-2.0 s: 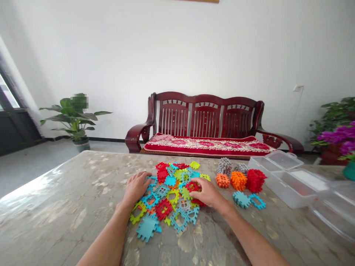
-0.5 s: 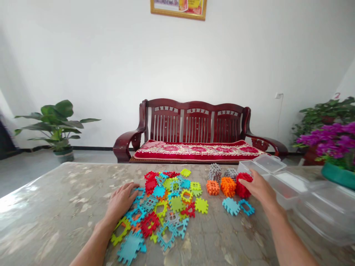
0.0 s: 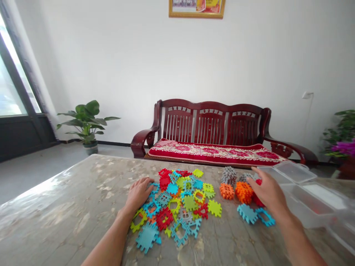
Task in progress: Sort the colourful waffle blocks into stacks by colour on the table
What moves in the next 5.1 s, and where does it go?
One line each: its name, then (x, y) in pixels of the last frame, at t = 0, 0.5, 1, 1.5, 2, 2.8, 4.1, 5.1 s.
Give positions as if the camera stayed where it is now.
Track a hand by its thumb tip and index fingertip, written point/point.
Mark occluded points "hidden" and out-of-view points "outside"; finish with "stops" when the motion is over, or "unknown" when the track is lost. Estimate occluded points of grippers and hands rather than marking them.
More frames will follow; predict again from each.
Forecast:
pile of mixed-colour waffle blocks: (174, 205) (174, 205) (174, 205) (174, 205) (174, 205) (176, 209) (173, 215) (172, 214)
left hand: (151, 185)/(154, 182) (151, 186)/(154, 182) (148, 187)/(154, 182) (147, 187)/(153, 182) (150, 186)/(154, 182) (150, 188)/(157, 183) (151, 187)/(157, 181) (149, 217)/(151, 189)
right hand: (248, 177)/(251, 168) (198, 205)/(195, 193) (198, 204)/(194, 197) (200, 201)/(195, 196) (183, 177)/(181, 172) (184, 178)/(184, 179) (190, 176)/(190, 173) (200, 202)/(203, 190)

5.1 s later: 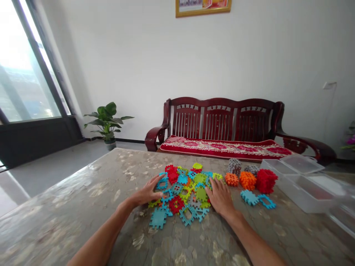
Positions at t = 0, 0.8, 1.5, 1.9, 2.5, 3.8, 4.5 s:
red waffle block with window: (176, 205) (184, 198) (185, 193) (185, 193) (185, 193) (192, 181) (204, 189)
pile of mixed-colour waffle blocks: (183, 194) (189, 190) (187, 189) (185, 191) stops
left hand: (165, 194)/(165, 175) (189, 209)/(185, 186) (169, 178)/(168, 173) (160, 177)/(159, 173) stops
right hand: (207, 188)/(210, 178) (209, 186)/(210, 178) (208, 187)/(208, 180) (209, 188)/(207, 181) (201, 189)/(196, 183) (195, 181)/(190, 180) (205, 187)/(203, 174)

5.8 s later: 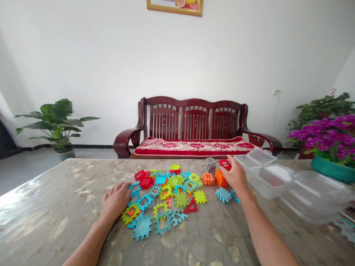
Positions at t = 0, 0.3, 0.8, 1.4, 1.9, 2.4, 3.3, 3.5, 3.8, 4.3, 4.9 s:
red waffle block with window: (225, 164) (240, 165) (237, 168) stops
left hand: (128, 189)/(131, 184) (127, 188)/(130, 184) (128, 189)/(130, 184) (128, 189)/(131, 184) (128, 189)/(130, 184) (128, 189)/(131, 184) (129, 189)/(131, 185) (131, 189)/(132, 184) (135, 190)/(133, 184) (135, 191)/(131, 185) (128, 186)/(130, 180)
right hand: (221, 166)/(226, 155) (236, 165)/(244, 157) (232, 169)/(244, 160) (234, 171)/(242, 161) (233, 170)/(242, 160) (219, 169)/(217, 160) (193, 193)/(191, 190) stops

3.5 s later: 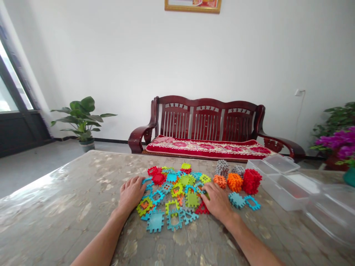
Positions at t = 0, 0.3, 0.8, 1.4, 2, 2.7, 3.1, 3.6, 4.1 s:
solid red waffle block: (159, 179) (159, 179) (159, 179) (159, 179) (159, 179) (159, 179) (158, 178) (158, 179) (175, 168)
right hand: (204, 193)/(202, 192) (203, 193)/(201, 190) (204, 193)/(201, 190) (204, 194)/(200, 190) (203, 193)/(200, 190) (187, 185)/(183, 183) (158, 184)/(158, 172) (160, 180)/(157, 176) (174, 170)/(173, 162)

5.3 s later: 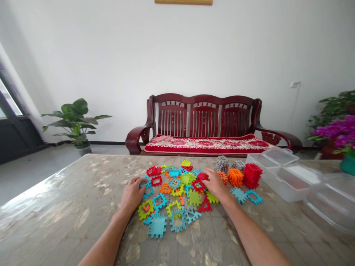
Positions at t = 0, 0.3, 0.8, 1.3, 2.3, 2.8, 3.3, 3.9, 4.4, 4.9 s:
solid red waffle block: (202, 177) (202, 177) (201, 177) (213, 163) (253, 167) stops
right hand: (206, 181)/(201, 175) (205, 180)/(201, 173) (204, 180)/(202, 171) (213, 167)/(216, 156) (251, 165)/(259, 159) (243, 170)/(240, 168) unknown

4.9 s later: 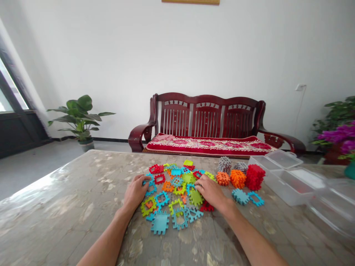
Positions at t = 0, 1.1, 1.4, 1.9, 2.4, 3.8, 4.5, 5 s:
blue open-frame waffle block: (190, 189) (192, 192) (192, 192) (202, 181) (202, 180) (257, 194) stops
right hand: (197, 186)/(195, 188) (197, 188)/(192, 187) (198, 188)/(192, 186) (208, 177)/(205, 175) (200, 186)/(201, 174) (258, 198)/(255, 185) stops

